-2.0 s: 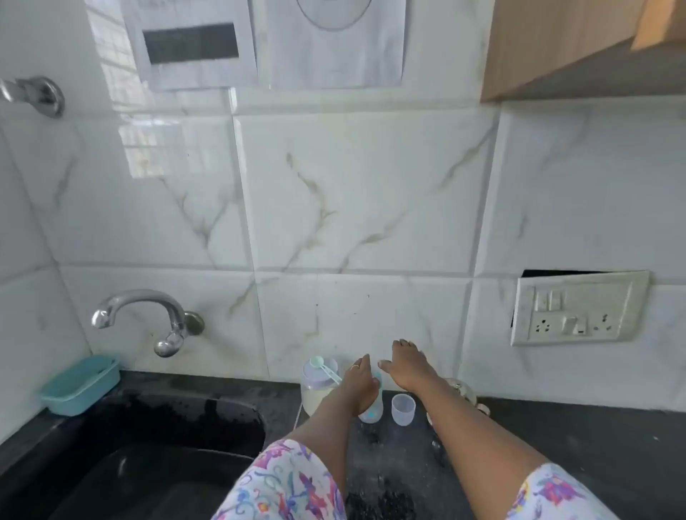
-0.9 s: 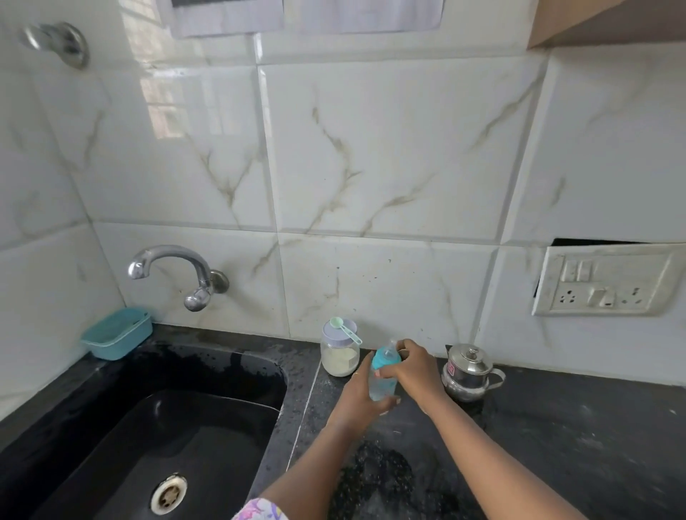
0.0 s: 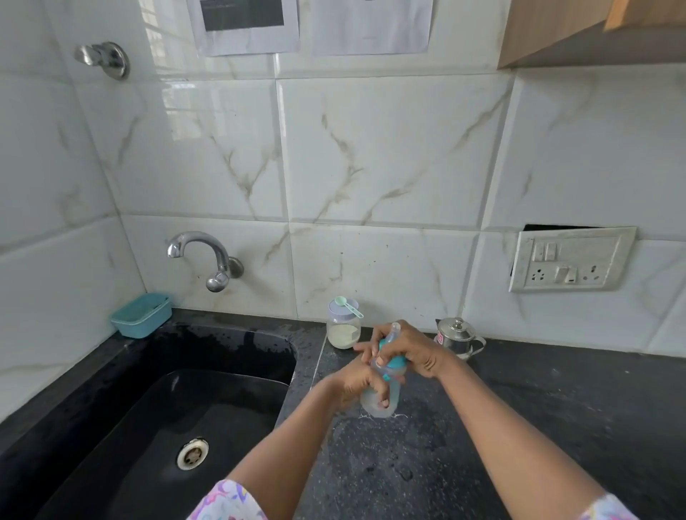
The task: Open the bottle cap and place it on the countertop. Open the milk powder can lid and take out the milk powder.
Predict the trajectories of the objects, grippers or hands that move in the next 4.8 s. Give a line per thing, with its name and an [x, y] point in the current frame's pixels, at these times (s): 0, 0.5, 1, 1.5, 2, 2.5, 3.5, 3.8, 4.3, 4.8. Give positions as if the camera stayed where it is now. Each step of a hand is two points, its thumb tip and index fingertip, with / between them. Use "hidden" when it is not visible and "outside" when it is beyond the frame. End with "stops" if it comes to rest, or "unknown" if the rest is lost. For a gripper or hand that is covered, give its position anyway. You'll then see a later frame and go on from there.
clear baby bottle: [382, 393] [374, 371] [373, 381] [382, 387] [383, 408] stops
teal bottle cap with nipple: [392, 359] [388, 357] [386, 355] [397, 345] [425, 412] [433, 428] [429, 422] stops
clear milk powder jar: [344, 329] [344, 329] [344, 329] [344, 329] [344, 329] [344, 329] [345, 327] [348, 333] [351, 338] [356, 343]
mint green measuring scoop: [347, 306] [347, 306] [347, 306] [347, 306] [347, 306] [347, 306] [346, 305] [357, 294] [365, 294] [333, 296]
left hand: [387, 405]/[400, 371] [381, 389]/[375, 356] [382, 398]/[381, 372] [401, 408]/[383, 375] [394, 425]/[382, 393] [356, 426]/[362, 384] [364, 332]/[323, 311] [363, 338]/[338, 314] [369, 347]/[344, 320] [365, 345]/[346, 315]
right hand: [377, 363]/[374, 357] [365, 340]/[391, 346] [356, 336]/[376, 333] [400, 363]/[387, 340] [423, 427]/[423, 399] [413, 427]/[419, 399] [352, 311]/[359, 315] [365, 300]/[366, 300] [335, 311]/[359, 305] [346, 329]/[340, 310]

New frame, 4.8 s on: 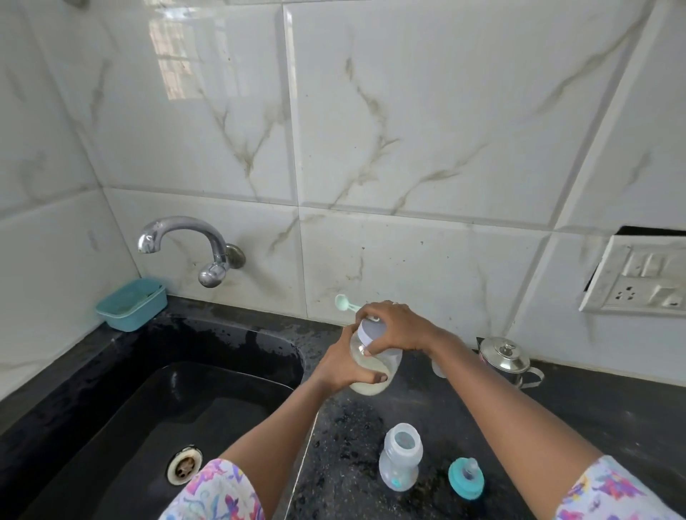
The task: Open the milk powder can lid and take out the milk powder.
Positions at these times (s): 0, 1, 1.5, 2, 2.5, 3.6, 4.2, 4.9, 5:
clear milk powder jar: [374, 365] [341, 356] [334, 347] [348, 354] [361, 363] [367, 372] [353, 379] [345, 386] [345, 389]
lavender jar lid: [375, 330] [384, 345] [389, 401] stops
mint green measuring scoop: [348, 306] [380, 304] [375, 346] [355, 363] hidden [373, 370] [372, 362] [363, 369] [363, 370]
left hand: [386, 375]/[363, 327] [359, 379]/[330, 332] [353, 373]/[327, 328] [362, 387]/[335, 327] [375, 393]/[354, 330] [376, 404]/[359, 340] [372, 404]/[341, 353] [370, 419]/[322, 365] [368, 421]/[318, 364]
right hand: [362, 351]/[356, 323] [389, 365]/[378, 323] [381, 371]/[377, 363] [377, 360]/[373, 364] [373, 365]/[365, 366] [383, 371]/[377, 369] [396, 361]/[390, 364] [387, 365]/[378, 363] [388, 365]/[379, 362]

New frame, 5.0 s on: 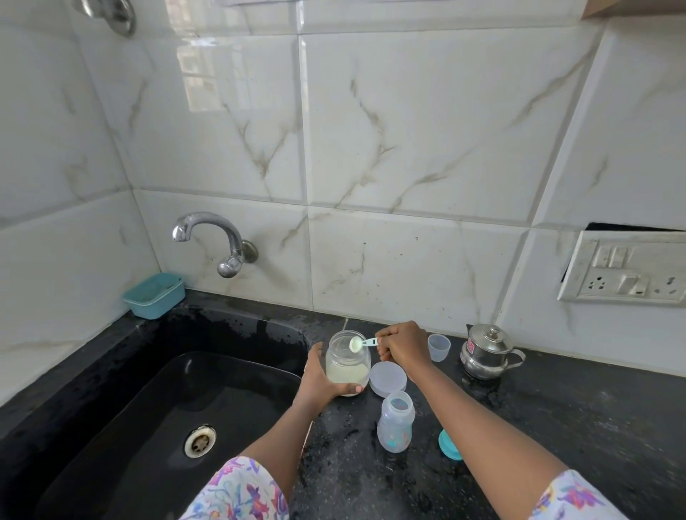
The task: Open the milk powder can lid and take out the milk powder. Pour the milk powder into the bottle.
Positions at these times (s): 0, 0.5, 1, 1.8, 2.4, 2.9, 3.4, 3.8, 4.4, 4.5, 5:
lavender jar lid: [388, 378] [388, 378] [388, 378] [388, 378] [388, 378] [388, 378] [386, 376] [387, 373] [343, 340] stops
mint green measuring scoop: [362, 343] [365, 344] [412, 383] [407, 412] [415, 396] [419, 352] [388, 334] [384, 336] [339, 308] [336, 309] [329, 316]
left hand: [367, 389]/[322, 344] [349, 408]/[335, 368] [409, 436]/[391, 387] [408, 431]/[384, 384] [376, 446]/[372, 394] [350, 388]/[326, 355] [372, 368]/[336, 328] [368, 371]/[340, 336] stops
right hand: [385, 343]/[377, 340] [389, 351]/[384, 347] [439, 380]/[431, 378] [448, 419]/[421, 411] [444, 390]/[437, 389] [435, 360]/[423, 352] [383, 389]/[383, 343] [380, 386]/[380, 345] [339, 358]/[335, 319] [339, 359]/[333, 321] [342, 362]/[333, 332]

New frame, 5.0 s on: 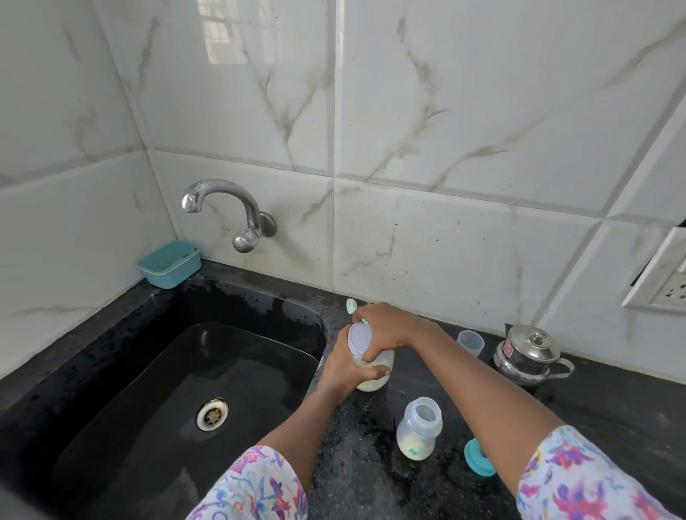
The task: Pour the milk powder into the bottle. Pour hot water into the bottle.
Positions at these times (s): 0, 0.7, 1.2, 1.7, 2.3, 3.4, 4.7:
clear baby bottle: [419, 429] [419, 429] [419, 429] [419, 429] [419, 429] [419, 429] [421, 386]
clear milk powder jar: [371, 366] [372, 366] [371, 366] [371, 364] [392, 326] stops
lavender jar lid: [366, 338] [371, 338] [370, 338] [369, 337] [394, 303] stops
mint green measuring scoop: [354, 309] [379, 292] [383, 287] [384, 298] [411, 286] [397, 299] [397, 299]
small steel kettle: [526, 356] [526, 356] [526, 356] [526, 356] [526, 356] [526, 356] [519, 344]
left hand: [389, 371]/[361, 327] [388, 372]/[360, 328] [389, 373]/[359, 328] [393, 369]/[365, 328] [413, 326]/[384, 294] [413, 356]/[395, 330] [440, 409]/[427, 369]
right hand: [363, 359]/[356, 323] [364, 348]/[373, 304] [361, 357]/[375, 299] [361, 355]/[377, 310] [424, 302]/[425, 300] [460, 330]/[465, 344] [540, 337]/[567, 348]

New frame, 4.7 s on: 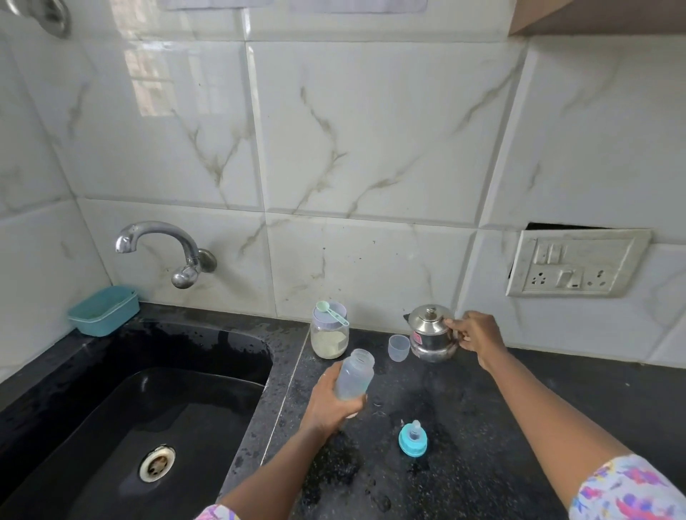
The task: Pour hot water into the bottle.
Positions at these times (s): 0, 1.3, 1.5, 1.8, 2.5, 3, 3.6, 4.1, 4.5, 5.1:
clear baby bottle: [354, 382] [369, 354] [367, 349] [366, 340] [366, 332] [367, 330] [365, 328] [365, 323] stops
small steel kettle: [432, 333] [401, 284] [396, 274] [389, 266] [379, 255] [379, 253] [374, 243] [375, 238] [373, 233] [374, 228]
left hand: [370, 399]/[359, 366] [386, 383]/[375, 337] [386, 376]/[371, 333] [384, 365]/[369, 326] [385, 356]/[370, 320] [385, 353]/[368, 319] [381, 348]/[360, 316] [385, 342]/[360, 309] [391, 348]/[366, 317] [384, 344]/[363, 316]
right hand: [447, 325]/[465, 330] [392, 277]/[416, 260] [389, 269]/[413, 251] [385, 262]/[405, 247] [381, 256]/[393, 240] [386, 253]/[392, 247] [381, 245]/[385, 241] [385, 242]/[389, 239] [385, 236]/[387, 234] [388, 232]/[389, 230]

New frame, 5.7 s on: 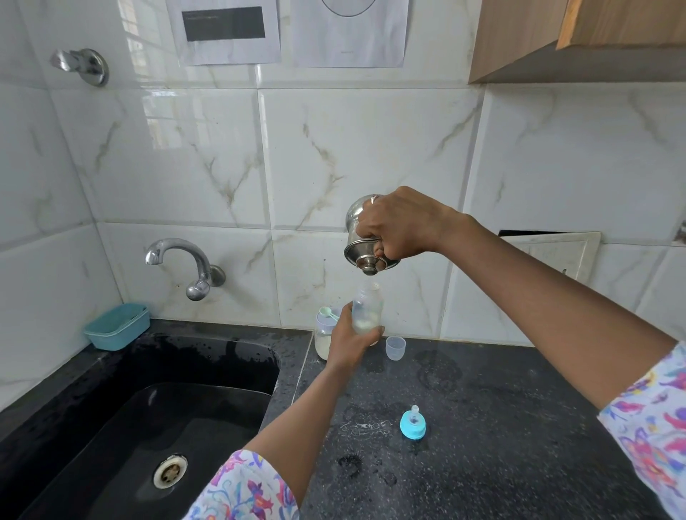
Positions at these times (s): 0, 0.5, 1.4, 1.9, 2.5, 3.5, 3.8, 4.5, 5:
right hand: [381, 239]/[378, 238] [382, 237]/[381, 235] [379, 237]/[380, 238] [377, 237]/[379, 236] [379, 236]/[379, 238] [374, 239]/[374, 247] [372, 241]/[370, 248] [382, 250]/[380, 249] [396, 261]/[395, 262]

